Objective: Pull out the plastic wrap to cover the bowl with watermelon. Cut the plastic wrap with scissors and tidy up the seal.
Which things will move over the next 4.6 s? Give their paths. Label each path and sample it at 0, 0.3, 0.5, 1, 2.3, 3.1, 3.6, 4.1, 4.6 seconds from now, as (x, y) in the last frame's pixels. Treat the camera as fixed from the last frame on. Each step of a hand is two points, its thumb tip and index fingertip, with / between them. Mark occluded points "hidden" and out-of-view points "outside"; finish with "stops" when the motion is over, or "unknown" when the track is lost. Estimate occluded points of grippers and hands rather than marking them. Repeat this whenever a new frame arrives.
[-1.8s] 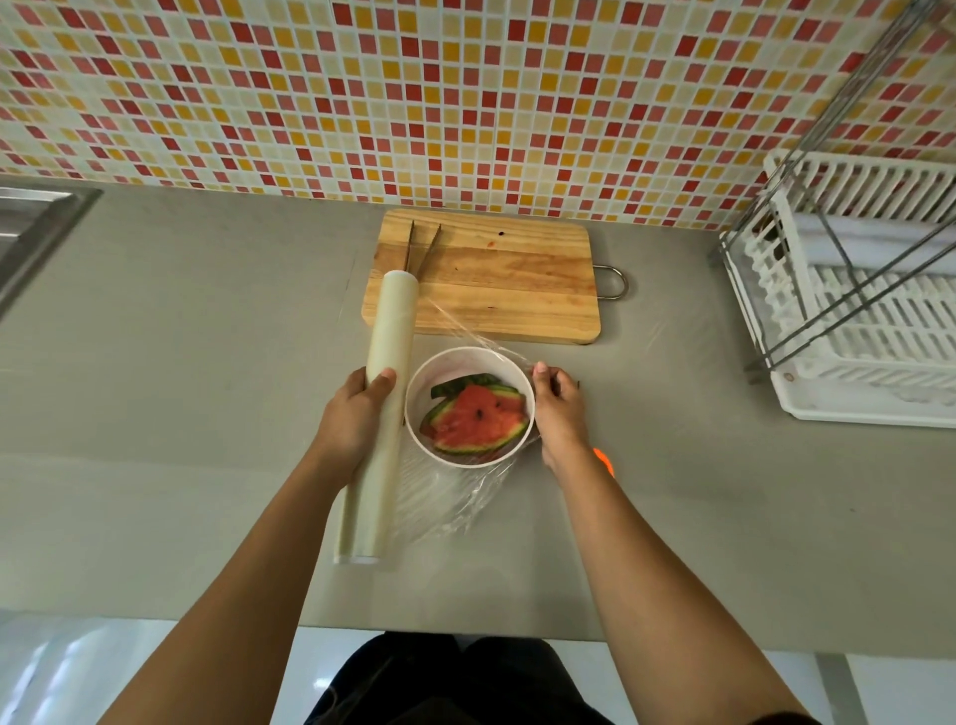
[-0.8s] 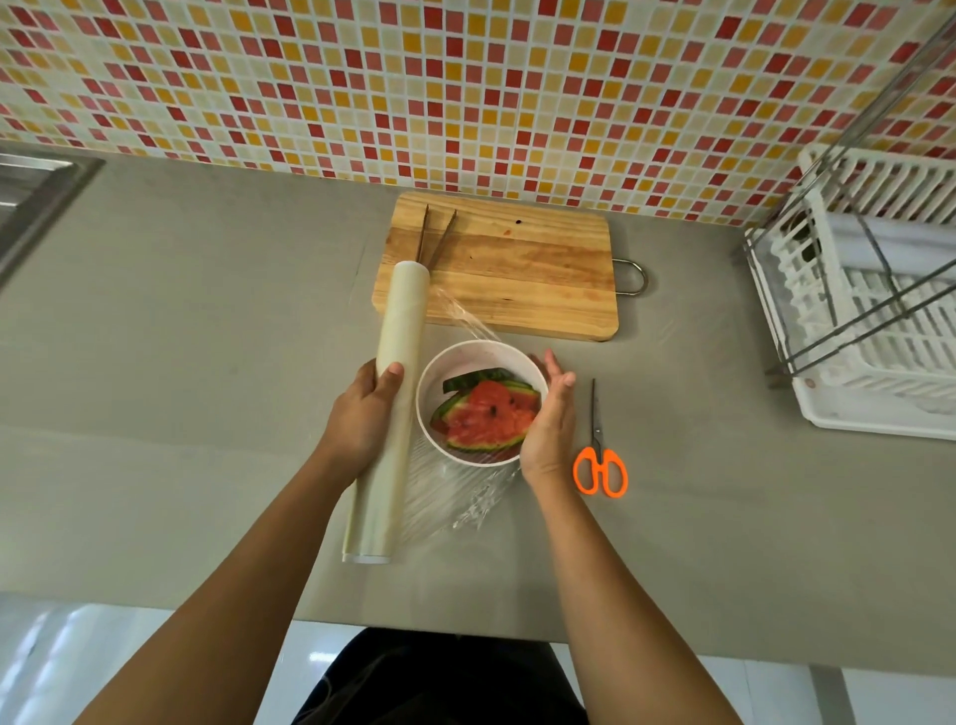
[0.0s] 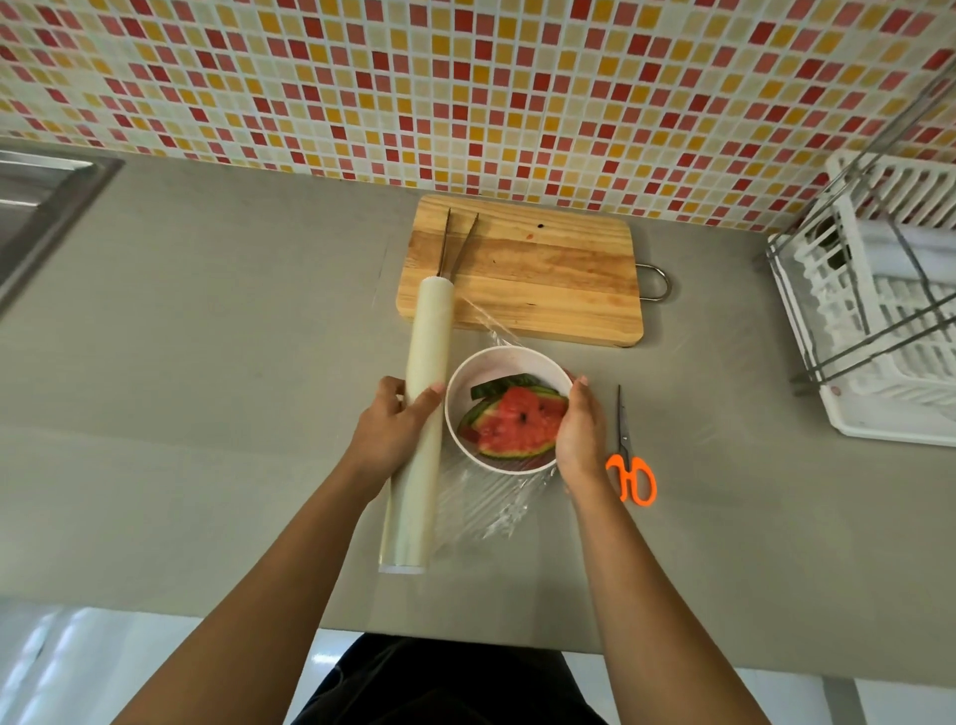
roll of plastic wrap: (420, 422) (429, 419) (465, 396) (473, 391) (466, 353) stops
white bowl of watermelon: (509, 410) (516, 408) (550, 391) (557, 379) (557, 355) stops
orange-handled scissors: (626, 454) (626, 454) (626, 454) (626, 454) (626, 454) (626, 454) (627, 457) (594, 431) (509, 533)
left hand: (437, 380)/(418, 389) (437, 377)/(430, 380) (484, 374)/(456, 378) (480, 414)/(475, 421) (467, 428)/(448, 434) (473, 441)/(446, 440) (468, 434)/(443, 439) (465, 431)/(444, 438) (463, 431)/(444, 448)
right hand: (580, 378)/(551, 379) (585, 380)/(560, 388) (615, 369)/(588, 375) (624, 355)/(596, 361) (624, 333)/(601, 336) (647, 332)/(623, 350) (615, 481)/(641, 464) (586, 448)/(582, 423) (489, 535)/(502, 569)

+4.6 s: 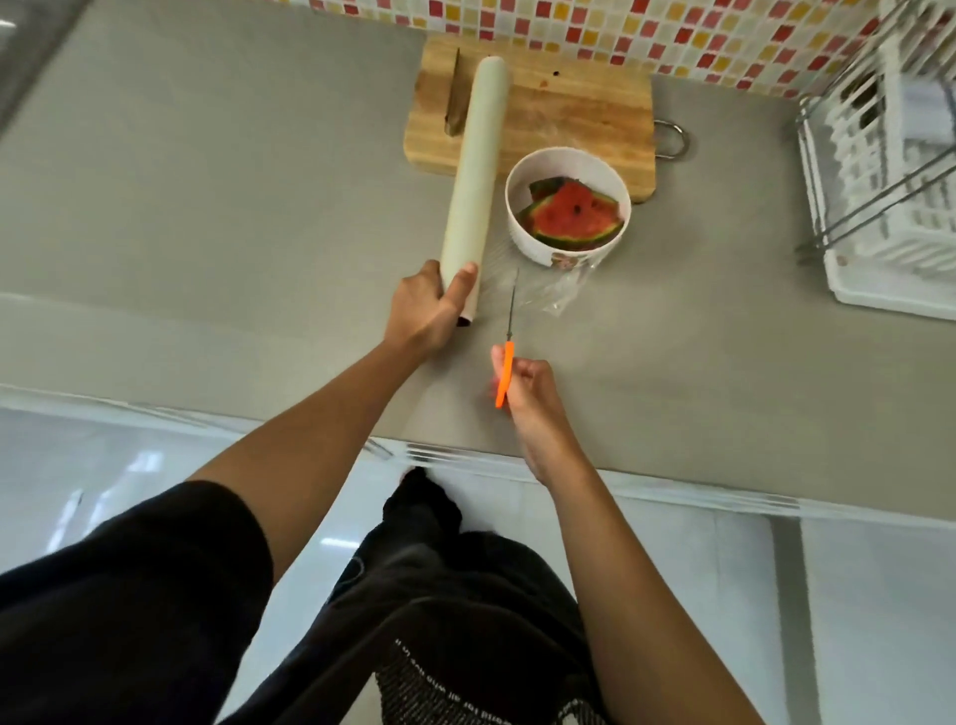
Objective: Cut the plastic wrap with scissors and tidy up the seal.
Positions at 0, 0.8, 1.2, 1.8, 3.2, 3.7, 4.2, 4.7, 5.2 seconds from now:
roll of plastic wrap: (474, 187) (472, 190) (476, 187) (475, 185) (468, 189) (464, 193) (446, 206) (418, 212) (409, 212)
orange-handled scissors: (508, 345) (478, 348) (479, 314) (487, 259) (480, 249) (476, 222) (471, 222) (459, 222) (445, 200)
left hand: (467, 262)/(448, 288) (454, 249)/(453, 291) (448, 251)/(449, 294) (446, 254)/(446, 288) (482, 158)/(466, 166) (477, 161)/(461, 169) (458, 175)/(447, 177) (431, 180)/(422, 181) (417, 180)/(411, 183)
right hand: (489, 349)/(499, 381) (465, 356)/(472, 366) (472, 319)/(476, 335) (477, 271)/(483, 284) (465, 256)/(471, 281) (460, 234)/(467, 249) (458, 235)/(463, 248) (443, 235)/(451, 247) (434, 198)/(440, 231)

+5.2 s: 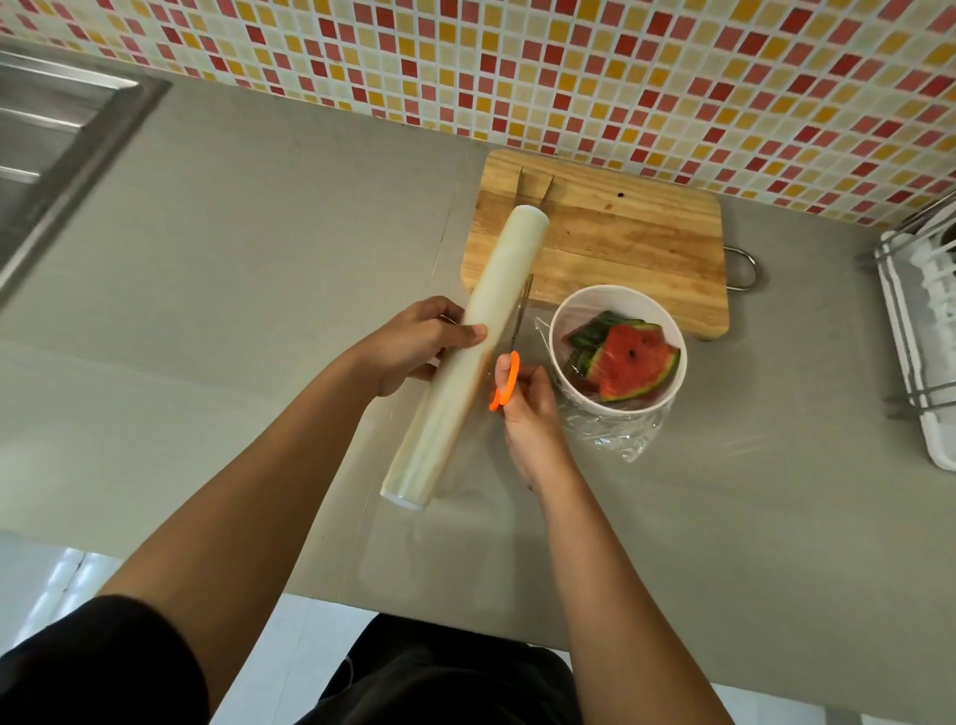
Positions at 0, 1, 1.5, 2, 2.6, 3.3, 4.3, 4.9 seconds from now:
roll of plastic wrap: (468, 356) (401, 358) (350, 368) (350, 371) (357, 377) stops
white bowl of watermelon: (617, 351) (617, 351) (617, 351) (617, 351) (617, 351) (594, 389) stops
orange-handled scissors: (512, 356) (486, 304) (455, 317) (428, 398) stops
left hand: (482, 330)/(474, 328) (412, 340)/(414, 335) (359, 341)/(369, 340) (355, 334)/(341, 366) (355, 294)/(342, 289) (548, 287)/(563, 333) (559, 312)/(552, 354) (552, 311)/(545, 333)
right hand: (501, 354)/(501, 377) (472, 297)/(473, 321) (437, 318)/(455, 327) (420, 408)/(442, 400) (614, 304)/(620, 308) (709, 368)/(651, 394) (678, 300)/(668, 291) (679, 324)/(635, 327)

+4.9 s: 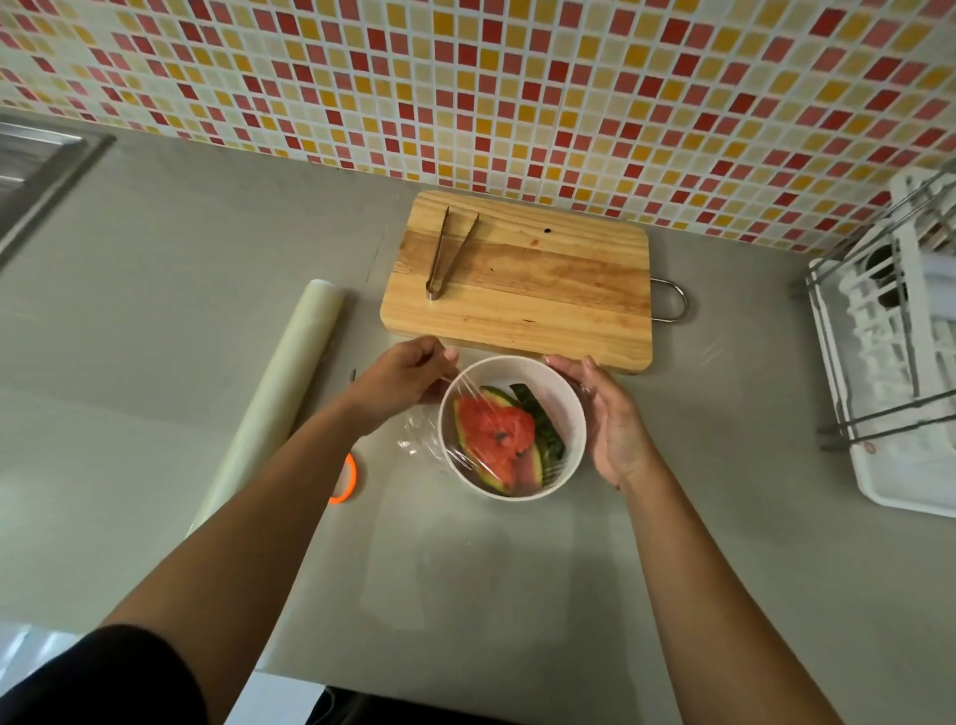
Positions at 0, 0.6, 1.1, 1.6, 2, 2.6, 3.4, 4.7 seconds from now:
left hand: (458, 352)/(454, 373) (437, 346)/(446, 381) (434, 347)/(431, 379) (452, 354)/(440, 388) (448, 346)/(434, 375) (453, 372)/(462, 366) (449, 375)/(468, 372) (434, 362)/(447, 355)
right hand: (577, 363)/(542, 366) (574, 361)/(551, 362) (569, 368)/(562, 355) (597, 358)/(569, 350) (591, 355)/(561, 345) (611, 362)/(543, 375) (623, 385)/(556, 360) (612, 360)/(551, 413)

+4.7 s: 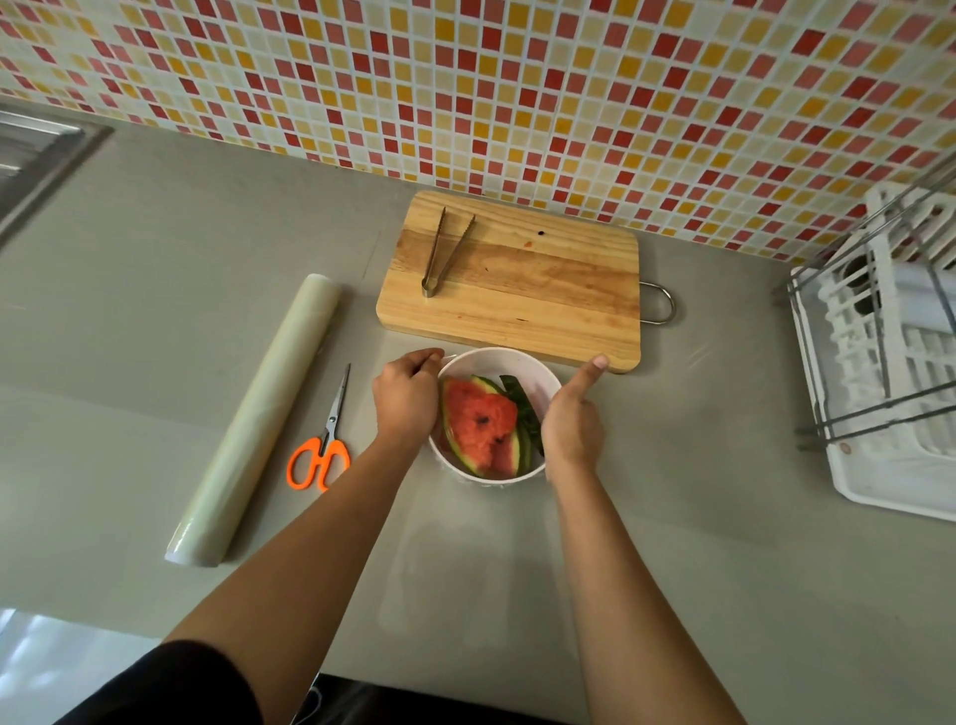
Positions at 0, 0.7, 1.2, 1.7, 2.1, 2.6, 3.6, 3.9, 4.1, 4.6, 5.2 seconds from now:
white bowl of watermelon: (494, 416) (493, 443) (492, 442) (492, 445) (518, 436) stops
left hand: (429, 357)/(441, 351) (459, 350)/(463, 353) (448, 336)/(434, 346) (400, 358)/(436, 433) (486, 350)/(496, 384) (486, 345)/(497, 368) (469, 377)/(496, 387) (436, 319)/(458, 343) (444, 348)/(490, 353) (461, 348)/(512, 378) (431, 411)/(452, 386)
right hand: (602, 357)/(541, 408) (482, 320)/(469, 357) (484, 315)/(459, 377) (528, 310)/(472, 371) (617, 367)/(550, 376) (583, 351)/(532, 366) (598, 337)/(548, 392) (634, 346)/(570, 378) (604, 347)/(532, 351) (577, 339)/(550, 353) (595, 340)/(530, 358)

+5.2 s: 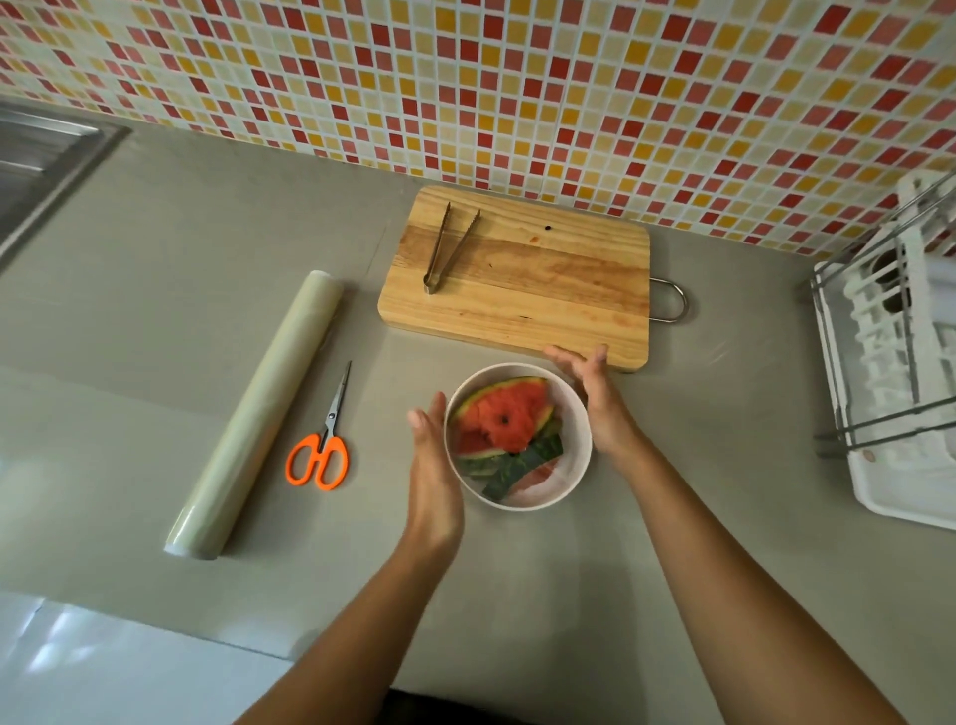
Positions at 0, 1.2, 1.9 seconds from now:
white bowl of watermelon: (517, 437) (496, 411) (489, 395)
left hand: (423, 410)/(450, 384) (406, 393)/(443, 372) (392, 345)/(457, 344)
right hand: (594, 339)/(531, 357) (594, 367)/(547, 363) (579, 367)/(540, 344)

